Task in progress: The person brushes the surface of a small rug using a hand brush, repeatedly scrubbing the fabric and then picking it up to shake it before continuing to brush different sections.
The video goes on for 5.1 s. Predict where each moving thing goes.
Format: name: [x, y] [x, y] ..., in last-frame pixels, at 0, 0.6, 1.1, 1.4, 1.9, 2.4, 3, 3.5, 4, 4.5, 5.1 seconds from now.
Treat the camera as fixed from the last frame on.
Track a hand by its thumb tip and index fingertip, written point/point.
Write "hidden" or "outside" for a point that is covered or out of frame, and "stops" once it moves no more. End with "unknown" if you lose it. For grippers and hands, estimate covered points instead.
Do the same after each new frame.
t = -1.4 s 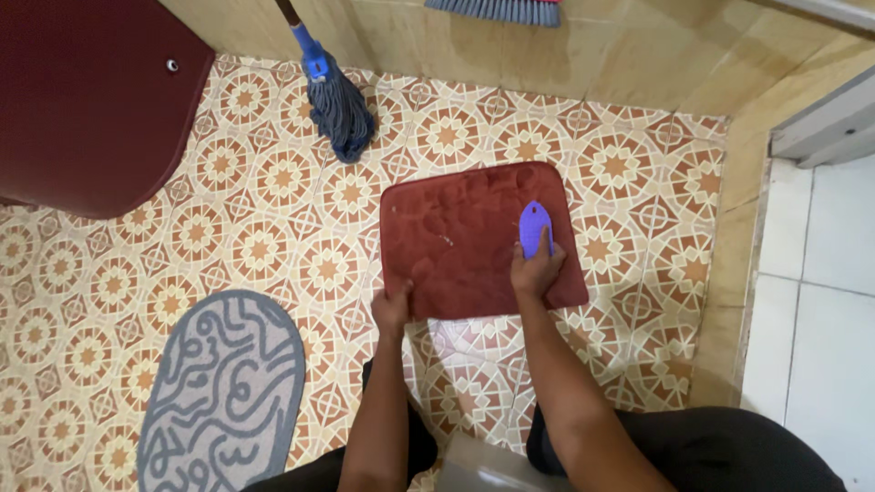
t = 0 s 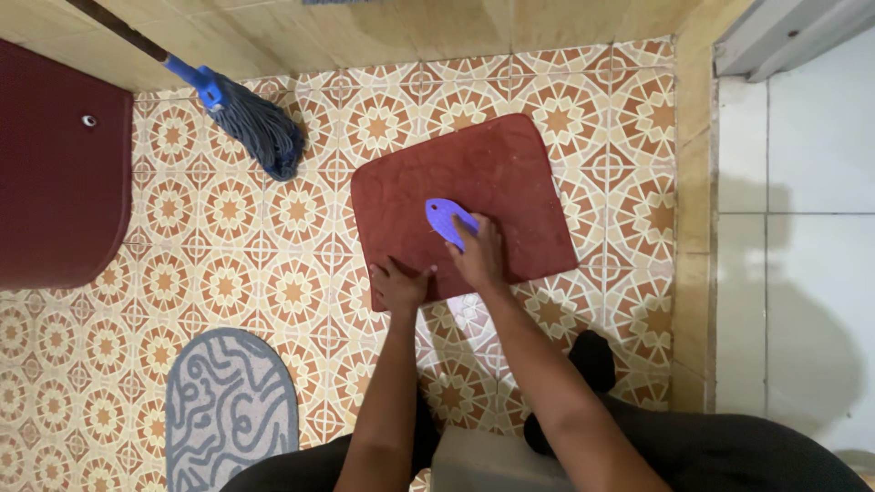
small red rug: [462, 212] [476, 202] [489, 198] [486, 204] [494, 213] [494, 217] [498, 216] [400, 157] [459, 194] [450, 187] [474, 209]
purple hand brush with orange bristles: [450, 221] [467, 183] [520, 177] [512, 181] [522, 181] [525, 179] [555, 174] [490, 169] [566, 196] [520, 181] [495, 194]
left hand: [435, 270]/[383, 258] [413, 257]/[398, 258] [409, 256]/[407, 266] [397, 247]/[403, 250] [415, 260]/[417, 265] [421, 263]/[417, 260] [417, 262]/[421, 261] [352, 177]/[350, 155] [524, 236]/[525, 216] [512, 237]/[508, 223] [401, 240]/[405, 227]
right hand: [449, 246]/[453, 215] [457, 207]/[475, 176] [503, 204]/[514, 177] [499, 205]/[519, 182] [511, 207]/[526, 179] [506, 200]/[533, 177] [535, 197]/[557, 171] [484, 177]/[504, 157] [559, 184]/[551, 181] [518, 176]/[517, 170] [488, 189]/[494, 185]

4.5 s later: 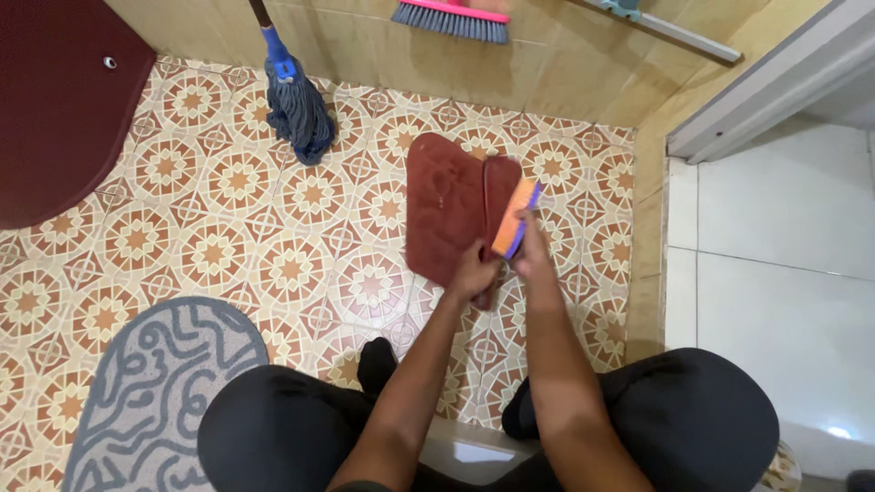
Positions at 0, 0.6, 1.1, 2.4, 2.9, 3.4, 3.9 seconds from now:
small red rug: [458, 212] [474, 234] [478, 251] [473, 226] [472, 229] stops
purple hand brush with orange bristles: [515, 219] [495, 224] [518, 281] [500, 254] [531, 218] [445, 247] [533, 237]
left hand: [501, 262]/[498, 251] [403, 248]/[406, 240] [429, 295]/[421, 308] [427, 267]/[406, 256] [439, 293]/[415, 270] [431, 291]/[414, 271] [425, 273]/[395, 264]
right hand: [517, 213]/[513, 211] [492, 218]/[494, 218] [505, 277]/[528, 282] [497, 244]/[515, 238] [518, 239]/[529, 218] [445, 267]/[446, 243] [524, 257]/[538, 231]

